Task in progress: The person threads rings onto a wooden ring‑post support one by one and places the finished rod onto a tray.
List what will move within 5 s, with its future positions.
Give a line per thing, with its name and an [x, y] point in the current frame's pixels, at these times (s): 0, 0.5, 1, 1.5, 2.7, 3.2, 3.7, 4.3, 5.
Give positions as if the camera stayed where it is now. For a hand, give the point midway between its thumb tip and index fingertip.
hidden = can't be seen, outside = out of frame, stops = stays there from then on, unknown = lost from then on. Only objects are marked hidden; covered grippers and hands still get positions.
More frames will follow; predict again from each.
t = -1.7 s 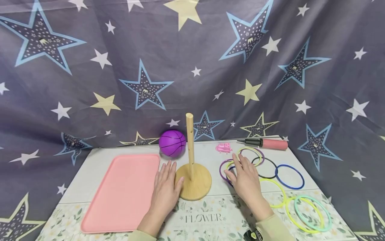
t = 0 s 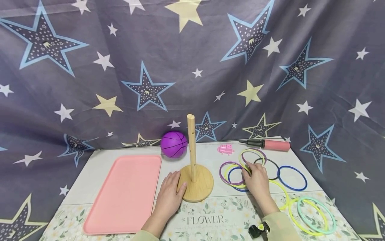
purple plastic ring: [232, 173] [233, 173] [236, 174] [236, 174] [236, 167] [232, 157] [227, 144] [219, 131] [201, 127]
right hand: [241, 165] [240, 167] [243, 168] [243, 166] [243, 160] [240, 150] [237, 137] [230, 124] [213, 120]

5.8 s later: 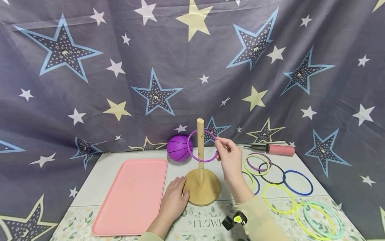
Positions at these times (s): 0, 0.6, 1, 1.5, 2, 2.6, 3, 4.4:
purple plastic ring: [203, 146] [204, 160] [205, 166] [203, 173] [202, 178] [202, 182] stops
right hand: [212, 140] [212, 154] [212, 161] [210, 166] [208, 170] [207, 172] [207, 173] [218, 169]

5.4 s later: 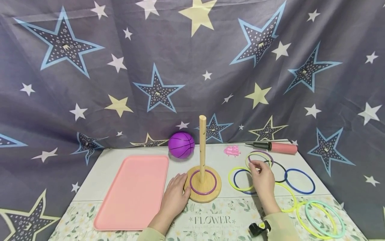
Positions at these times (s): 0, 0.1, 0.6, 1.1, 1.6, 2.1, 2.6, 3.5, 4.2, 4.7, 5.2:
yellow plastic ring: [242, 179] [242, 179] [242, 179] [242, 179] [242, 179] [242, 179] [242, 179] [243, 175] [243, 171] [245, 166] [244, 155]
right hand: [247, 162] [248, 162] [250, 165] [248, 167] [247, 169] [246, 171] [247, 171] [247, 165] [249, 162] [251, 157] [251, 146]

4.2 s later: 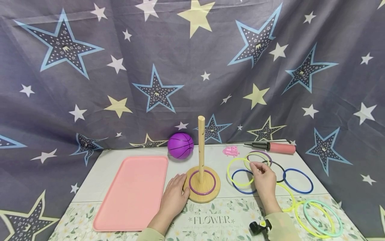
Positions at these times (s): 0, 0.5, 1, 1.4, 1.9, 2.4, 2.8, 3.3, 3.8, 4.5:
yellow plastic ring: [241, 171] [244, 165] [243, 155] [240, 147] [228, 137] [215, 130] [207, 128] [205, 134] [205, 143] [206, 154]
right hand: [247, 162] [250, 157] [249, 146] [247, 138] [237, 126] [224, 118] [217, 117] [214, 123] [212, 133] [213, 144]

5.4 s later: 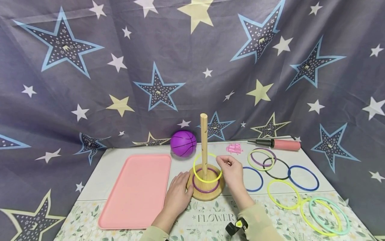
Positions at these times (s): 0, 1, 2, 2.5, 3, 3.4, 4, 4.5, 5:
yellow plastic ring: [208, 167] [206, 176] [205, 179] stops
right hand: [213, 157] [210, 166] [210, 168] [210, 169] [221, 164] [236, 161] [249, 164] [254, 168] [255, 170]

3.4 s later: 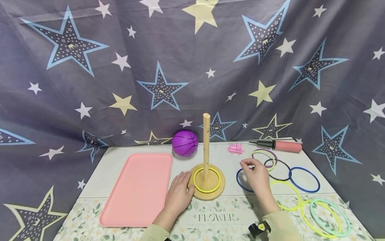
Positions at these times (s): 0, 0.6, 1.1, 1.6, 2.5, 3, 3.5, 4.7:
right hand: [237, 162] [251, 164] [256, 168] [256, 170] [255, 174] stops

